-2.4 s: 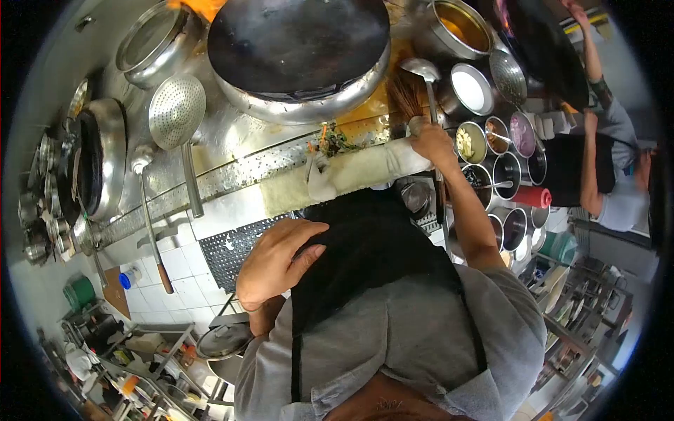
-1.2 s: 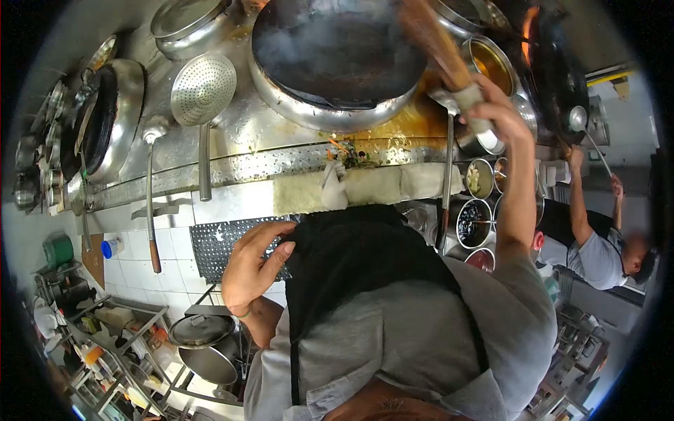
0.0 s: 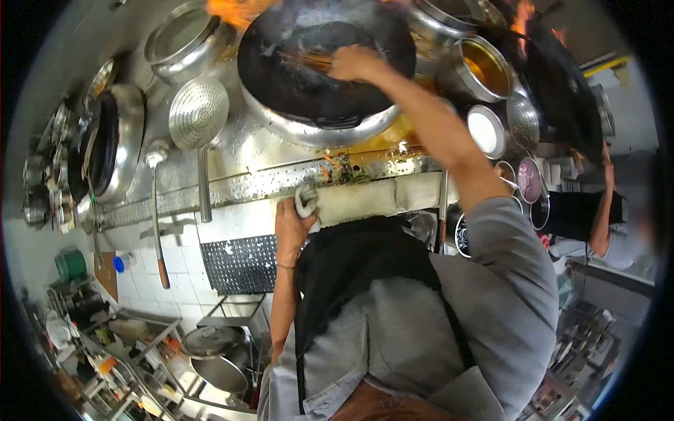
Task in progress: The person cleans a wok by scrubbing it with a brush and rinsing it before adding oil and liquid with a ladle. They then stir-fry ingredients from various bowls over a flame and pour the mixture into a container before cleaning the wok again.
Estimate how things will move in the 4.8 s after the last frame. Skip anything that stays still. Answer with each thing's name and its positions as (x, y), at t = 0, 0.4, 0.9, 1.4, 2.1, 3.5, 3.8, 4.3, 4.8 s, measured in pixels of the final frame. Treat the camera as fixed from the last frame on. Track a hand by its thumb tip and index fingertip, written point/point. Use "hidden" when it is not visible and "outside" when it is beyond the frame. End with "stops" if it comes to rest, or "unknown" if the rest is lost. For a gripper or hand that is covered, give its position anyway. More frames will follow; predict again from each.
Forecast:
bamboo wok brush: (316, 62) (381, 71) (421, 154) stops
large black wok: (563, 89) (563, 89) (563, 89) (563, 89) (563, 89) (563, 89) (609, 90) (598, 86) (579, 76)
left hand: (315, 214)/(296, 198) (295, 215)/(275, 197) (321, 245)/(316, 248) (310, 251)/(306, 253) (313, 242)/(310, 246) (321, 233)/(317, 238) (319, 237)/(316, 242) (316, 245)/(313, 250) (322, 247)/(319, 253)
right hand: (339, 72)/(343, 64) (405, 84)/(408, 75) (425, 174)/(435, 170) (572, 177)/(575, 178) (554, 202)/(554, 201) (619, 103)/(628, 86) (607, 71)/(610, 64) (594, 76)/(595, 75) (562, 61)/(563, 62)

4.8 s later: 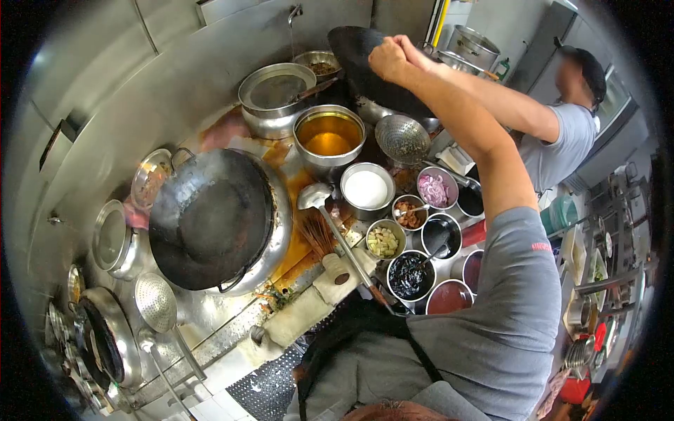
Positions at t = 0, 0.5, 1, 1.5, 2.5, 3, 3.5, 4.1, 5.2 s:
large black wok: (384, 72) (400, 67) (408, 76) (414, 95) (443, 386) outside outside outside outside
right hand: (377, 66)/(381, 64) (369, 98)/(371, 92) (421, 32)/(437, 41) unknown

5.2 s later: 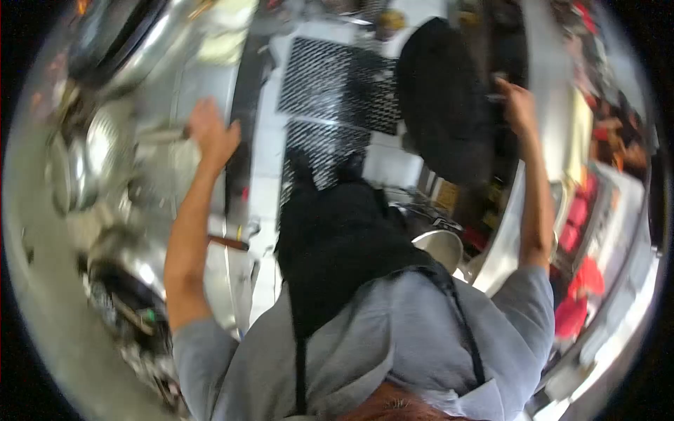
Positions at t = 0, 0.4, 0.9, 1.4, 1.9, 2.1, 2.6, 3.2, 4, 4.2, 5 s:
large black wok: (444, 103) (406, 88) (338, 109) (302, 139) (270, 149) (251, 146) hidden hidden hidden hidden hidden
left hand: (233, 122)/(210, 100) (234, 114)/(212, 95) (233, 113)/(213, 92) (230, 117)/(212, 94) (215, 135)/(190, 118) (206, 139)/(172, 127) (231, 118)/(210, 95) (233, 116)/(209, 96) (227, 116)/(205, 97) (227, 114)/(204, 96) (209, 33)/(203, 37)
right hand: (498, 78)/(495, 85) (383, 75)/(381, 87) (403, 103)/(399, 113) (364, 137)/(361, 144) (322, 156)/(320, 158) (291, 153)/(289, 155) (298, 171)/(298, 174) (385, 179)/(383, 179) (355, 75)/(352, 75) outside outside

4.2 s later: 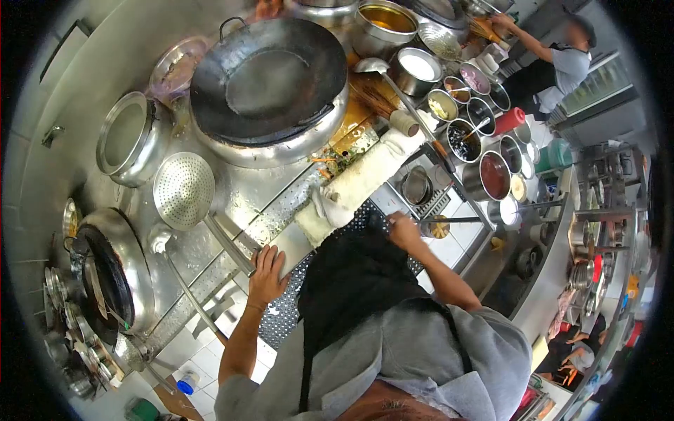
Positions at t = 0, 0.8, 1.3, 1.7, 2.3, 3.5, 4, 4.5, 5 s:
bamboo wok brush: (386, 109) (386, 109) (398, 107) (307, 94) (229, 79) (255, 55) (266, 74) (248, 73) (254, 77)
small white cloth: (331, 206) (331, 206) (327, 201) (322, 228) (306, 242) (298, 262) (293, 258) (287, 250) (285, 263)
left hand: (287, 277)/(282, 254) (320, 229)/(314, 227) (342, 203)/(315, 200) (319, 218)/(310, 215) (292, 254)/(302, 220) (287, 252)/(285, 243) (287, 249)/(282, 242) (285, 243)/(281, 237) (280, 257)/(276, 251)
right hand: (394, 226)/(390, 221) (431, 143)/(432, 124) (411, 104)/(405, 107) (313, 88)/(302, 76) (243, 88)/(243, 75) (265, 67)/(264, 49) (267, 81)/(261, 71) (263, 85)/(258, 68) (279, 78)/(265, 60)

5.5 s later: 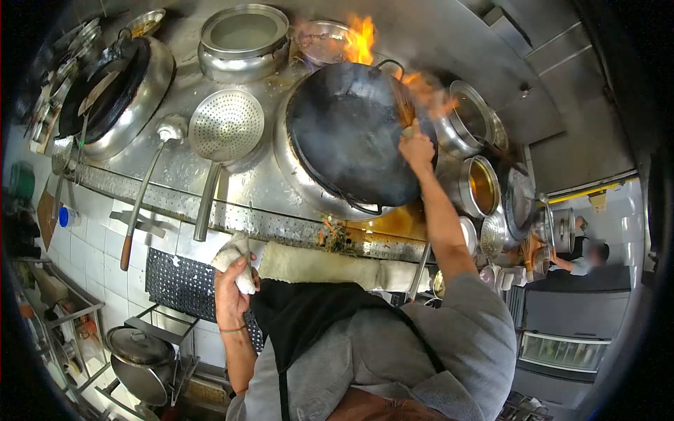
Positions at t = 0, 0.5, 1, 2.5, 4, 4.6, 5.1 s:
bamboo wok brush: (405, 113) (359, 145) (366, 131) (397, 91) (423, 159) (434, 114) (369, 109)
small white cloth: (236, 261) (251, 254) (233, 258) (209, 245) (189, 263) (218, 243) (208, 248)
left hand: (241, 258)/(242, 248) (259, 250)/(258, 237) (237, 253)/(234, 242) (219, 252)/(205, 240) (197, 266)/(183, 245) (224, 248)/(211, 221) (220, 253)/(208, 228)
right hand: (399, 138)/(413, 120) (361, 156)/(368, 149) (372, 148)/(379, 140) (390, 108)/(408, 97) (428, 161)/(430, 147) (430, 136)/(433, 124) (375, 121)/(386, 117)

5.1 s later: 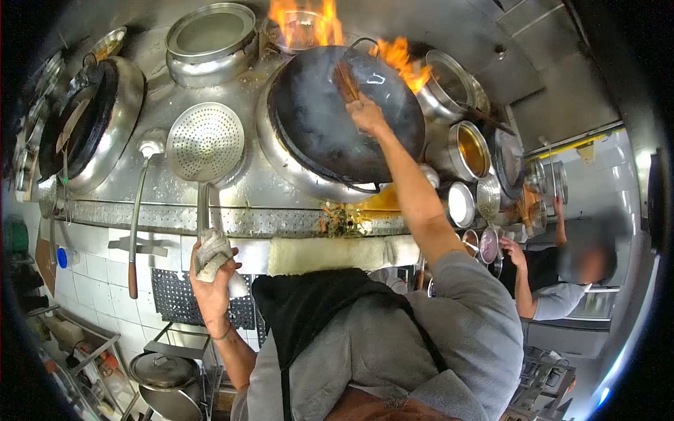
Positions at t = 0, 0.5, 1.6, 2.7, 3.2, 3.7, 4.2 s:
bamboo wok brush: (350, 91) (335, 138) (424, 181) (438, 190) (413, 191) (435, 186) (429, 70)
black wok with loop handles: (349, 116) (349, 116) (358, 121) (364, 114) (339, 113) (347, 124) (350, 120)
small white cloth: (216, 259) (286, 246) (352, 196) (349, 226) (353, 227) (349, 217) (346, 185)
left hand: (230, 261)/(211, 239) (296, 238)/(293, 230) (359, 186)/(360, 187) (360, 222)/(356, 219) (363, 225)/(366, 224) (356, 206)/(357, 205) (351, 174)/(354, 177)
right hand: (358, 102)/(368, 95) (353, 155)/(349, 140) (421, 210)/(434, 192) (432, 230)/(450, 204) (417, 234)/(433, 206) (442, 208)/(443, 191) (413, 104)/(438, 76)

